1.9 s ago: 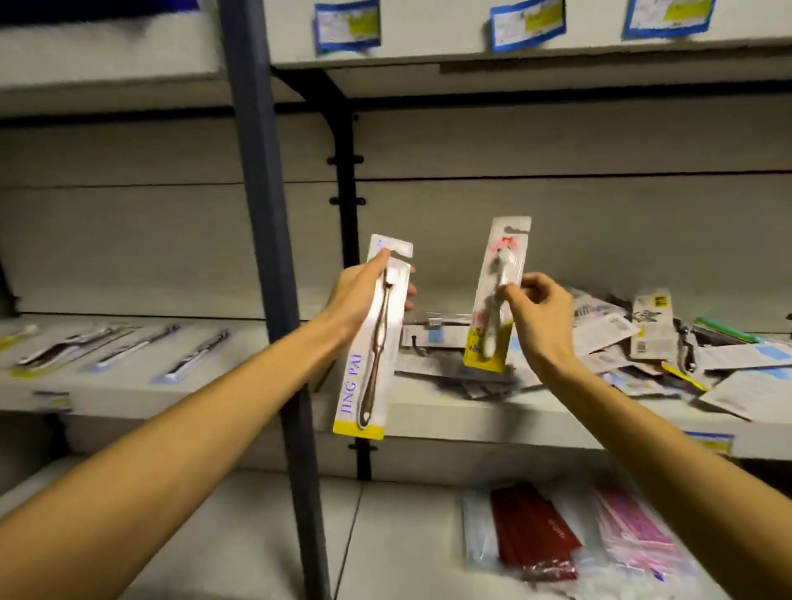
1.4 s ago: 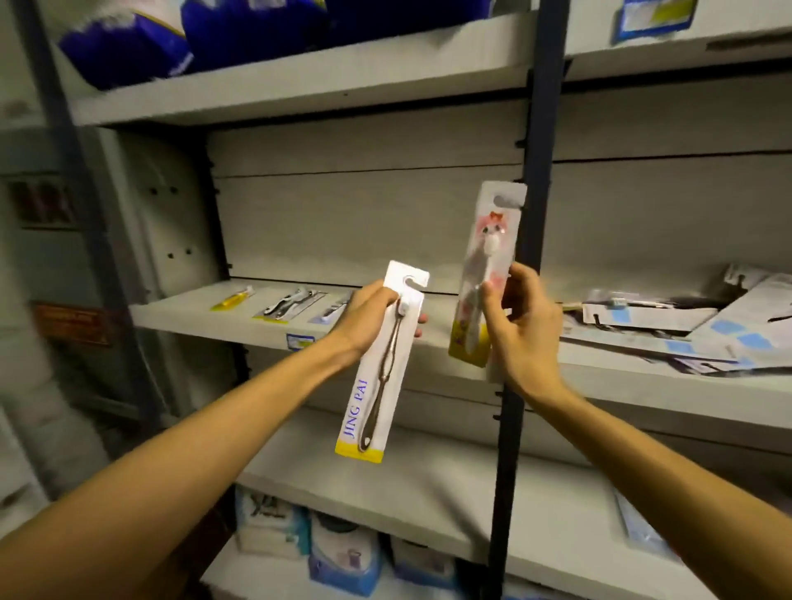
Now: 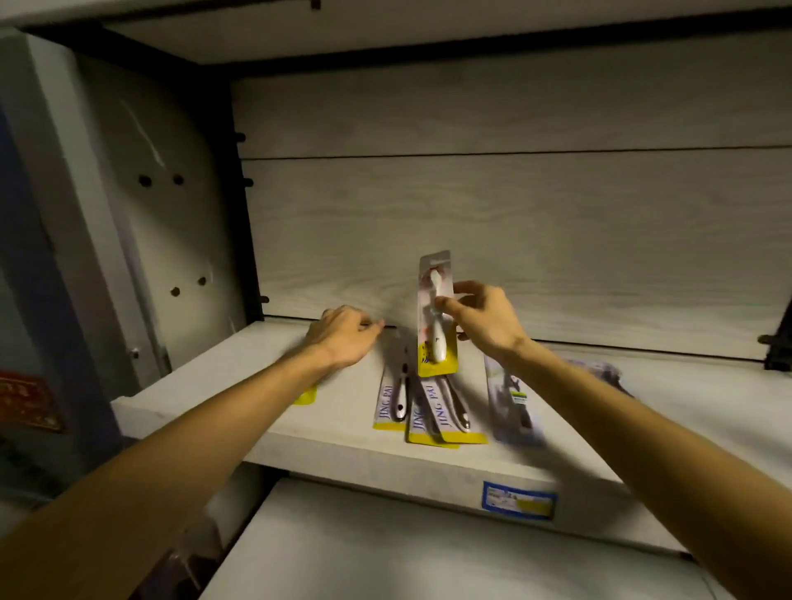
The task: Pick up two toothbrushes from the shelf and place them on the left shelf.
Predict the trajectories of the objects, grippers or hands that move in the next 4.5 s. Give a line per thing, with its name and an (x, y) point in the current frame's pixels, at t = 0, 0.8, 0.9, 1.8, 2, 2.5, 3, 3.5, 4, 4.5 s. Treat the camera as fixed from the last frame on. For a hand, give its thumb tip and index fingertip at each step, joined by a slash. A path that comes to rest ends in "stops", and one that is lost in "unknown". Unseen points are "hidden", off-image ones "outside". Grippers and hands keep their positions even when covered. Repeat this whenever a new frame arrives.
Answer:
white child's toothbrush in pink cartoon pack: (436, 315) (338, 370) (332, 377) (317, 374) stops
left hand: (381, 320)/(371, 329) (302, 351)/(307, 333) (301, 351)/(305, 333) outside outside outside outside outside outside outside
right hand: (439, 298)/(443, 293) (331, 349)/(346, 363) (323, 348)/(346, 365) outside outside outside outside outside outside outside

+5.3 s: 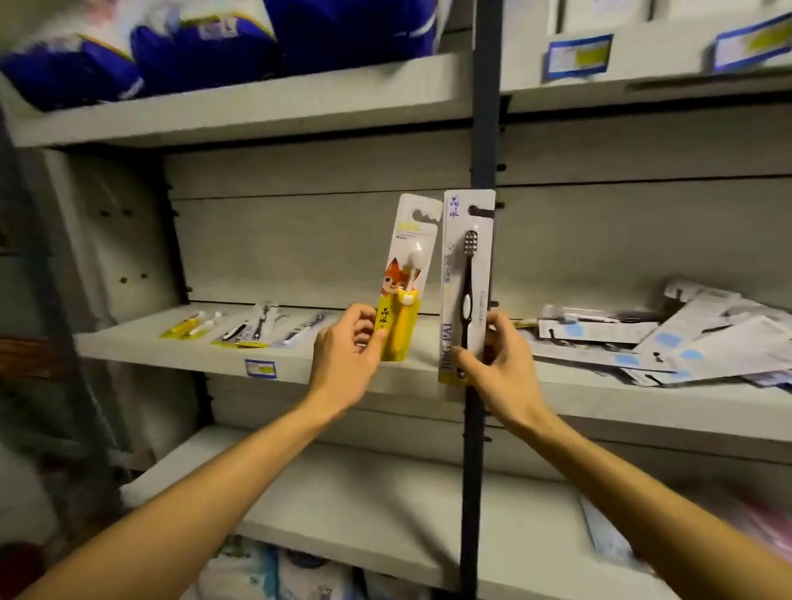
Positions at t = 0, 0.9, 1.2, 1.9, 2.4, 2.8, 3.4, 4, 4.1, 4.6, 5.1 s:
yellow child's toothbrush in fox pack: (406, 277) (194, 307) (211, 324) (215, 320) (208, 319) stops
black toothbrush in JING PAI pack: (467, 287) (249, 314) (237, 318) (237, 318) (247, 323) stops
left hand: (384, 331)/(382, 322) (183, 316)/(183, 311) (191, 321)/(192, 312) (207, 329)/(218, 308) (218, 313)/(220, 292) (329, 364)/(340, 338) (634, 410)/(632, 372) (766, 336)/(746, 314) (780, 331)/(761, 311) outside outside
right hand: (452, 347)/(464, 320) (239, 323)/(257, 311) (235, 321)/(249, 309) (234, 319)/(256, 317) (275, 312)/(302, 292) (399, 366)/(418, 328) (739, 422)/(777, 383) outside outside outside outside

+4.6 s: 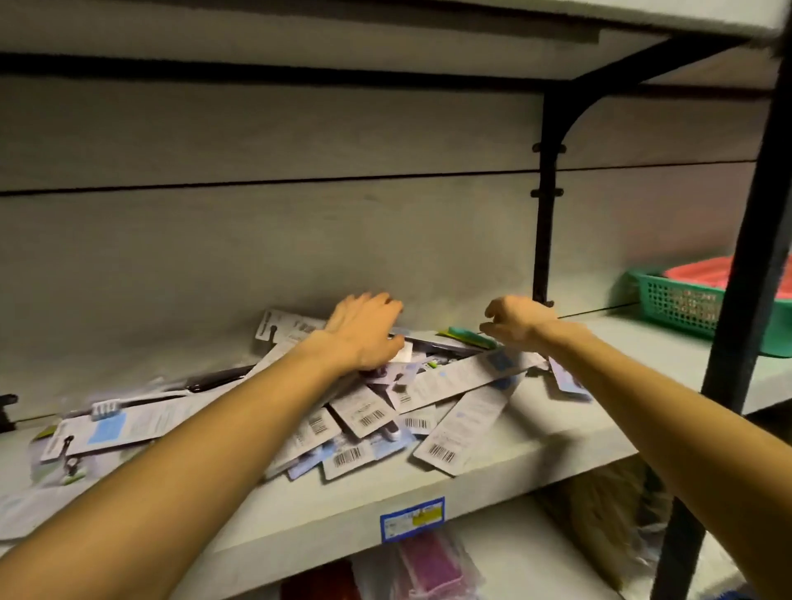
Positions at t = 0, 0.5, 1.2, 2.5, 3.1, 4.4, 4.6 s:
purple toothbrush in lilac pack: hidden hidden (337, 255) outside outside outside outside
teal child's toothbrush in yellow pack: (473, 338) (469, 331) (441, 246) hidden outside outside outside
left hand: (400, 332)/(396, 310) (408, 327)/(400, 329) (292, 276)/(300, 292) unknown
right hand: (480, 326)/(488, 319) (471, 337)/(477, 325) (426, 231)/(431, 234) unknown

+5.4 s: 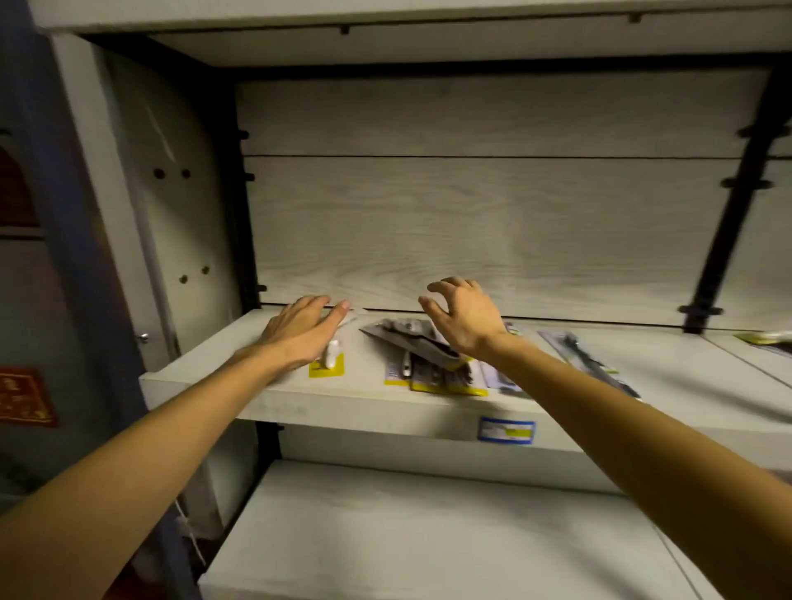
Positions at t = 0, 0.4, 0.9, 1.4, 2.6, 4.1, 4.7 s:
left hand: (344, 303)/(329, 295) (615, 368)/(577, 333) outside outside outside outside outside
right hand: (423, 298)/(431, 290) (704, 363)/(688, 322) outside outside outside outside outside

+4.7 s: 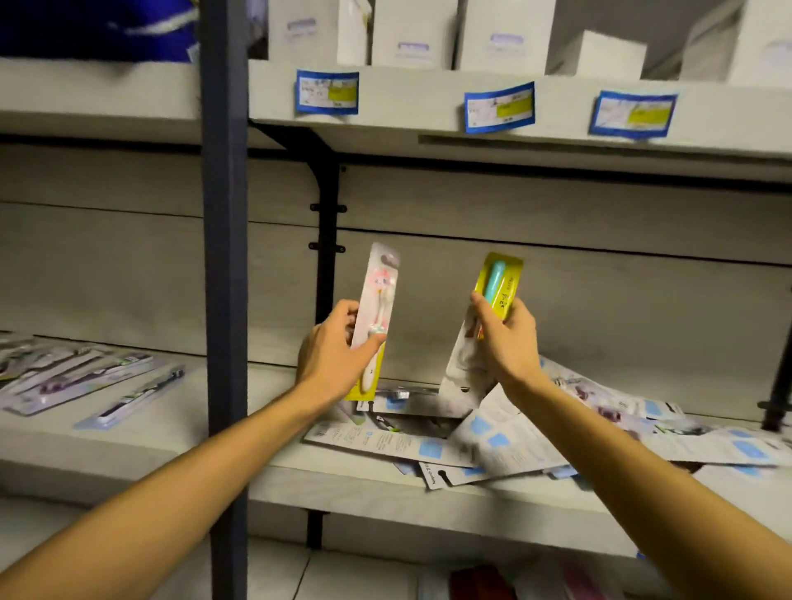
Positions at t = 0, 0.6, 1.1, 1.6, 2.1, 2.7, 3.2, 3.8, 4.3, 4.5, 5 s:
white child's toothbrush in pink cartoon pack: (372, 322) (137, 291) outside outside outside outside outside outside outside stops
teal child's toothbrush in yellow pack: (483, 328) (266, 304) (15, 362) outside outside outside outside outside stops
left hand: (382, 333)/(366, 315) (158, 326)/(119, 277) outside outside outside outside outside outside outside outside (63, 504)/(111, 455)
right hand: (477, 294)/(480, 306) (237, 289)/(258, 286) outside/(8, 325) outside outside outside outside outside outside (10, 366)/(49, 347) (170, 522)/(217, 462)

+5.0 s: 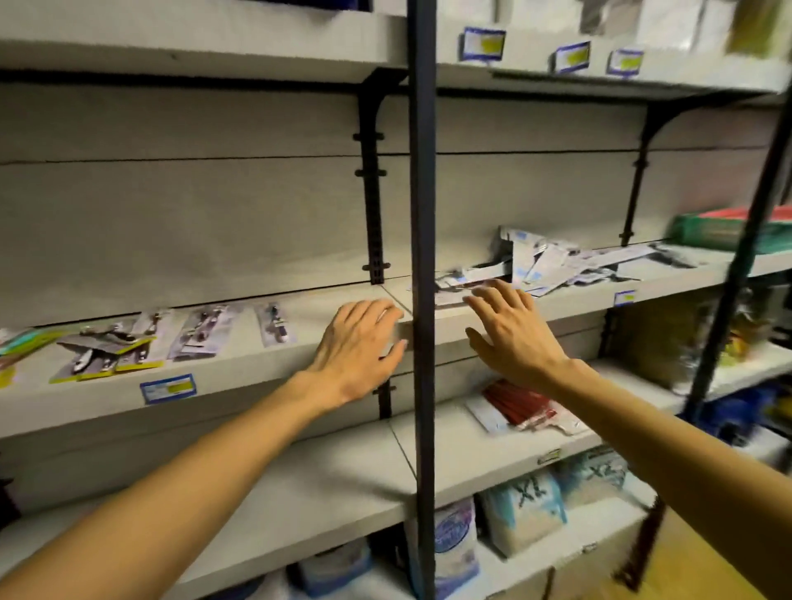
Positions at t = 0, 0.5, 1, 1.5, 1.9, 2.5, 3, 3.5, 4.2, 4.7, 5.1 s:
purple toothbrush in lilac pack: hidden (510, 287) (499, 289) (477, 244) (516, 222) (497, 260) (416, 310) (272, 362) (226, 326) (222, 328) (244, 326)
dark green toothbrush in lilac pack: hidden (561, 280) (556, 280) (551, 238) (561, 226) (542, 232) (461, 256) (333, 307) (302, 320) (301, 314) (323, 311)
left hand: (403, 342)/(399, 316) (523, 295)/(516, 280) (514, 295)/(508, 284) (489, 228)/(493, 231) (526, 200)/(520, 213) (503, 232)/(498, 249) (414, 291)/(424, 298) (269, 329)/(274, 325) (230, 297)/(211, 290) (248, 316)/(231, 317) (269, 310)/(250, 306)
right hand: (467, 330)/(468, 297) (579, 302)/(577, 273) (560, 286)/(554, 269) (568, 244)/(573, 249) (575, 228)/(569, 227) (554, 237)/(550, 238) (478, 265)/(470, 264) (342, 303)/(340, 295) (295, 300)/(301, 299) (283, 320)/(295, 326) (313, 317)/(323, 309)

